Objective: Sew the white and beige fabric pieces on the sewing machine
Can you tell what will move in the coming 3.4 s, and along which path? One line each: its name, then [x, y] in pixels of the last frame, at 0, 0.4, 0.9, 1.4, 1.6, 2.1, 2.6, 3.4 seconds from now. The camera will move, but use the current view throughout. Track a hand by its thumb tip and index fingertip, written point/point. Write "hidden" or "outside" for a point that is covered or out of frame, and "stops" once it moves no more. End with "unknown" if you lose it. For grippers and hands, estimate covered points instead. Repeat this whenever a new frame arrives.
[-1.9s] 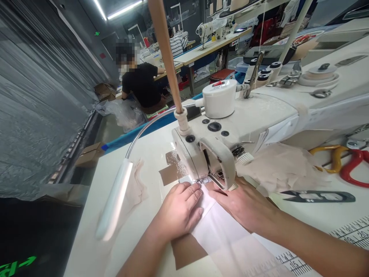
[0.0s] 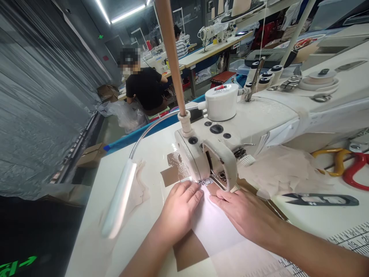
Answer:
sheer pale fabric piece: [221, 232] [220, 232] [219, 233] [221, 235] [200, 215] [175, 259] outside outside
left hand: [193, 201]/[205, 193] [193, 201]/[207, 192] [191, 195]/[201, 187] [206, 217]/[206, 201] [190, 229]/[197, 232] outside outside outside/[201, 259]
right hand: [230, 204]/[212, 201] [227, 202]/[210, 199] [224, 199]/[207, 196] [222, 198]/[206, 194] [220, 197]/[206, 192] [221, 220]/[210, 217] [247, 264]/[264, 271] [207, 254]/[192, 252]

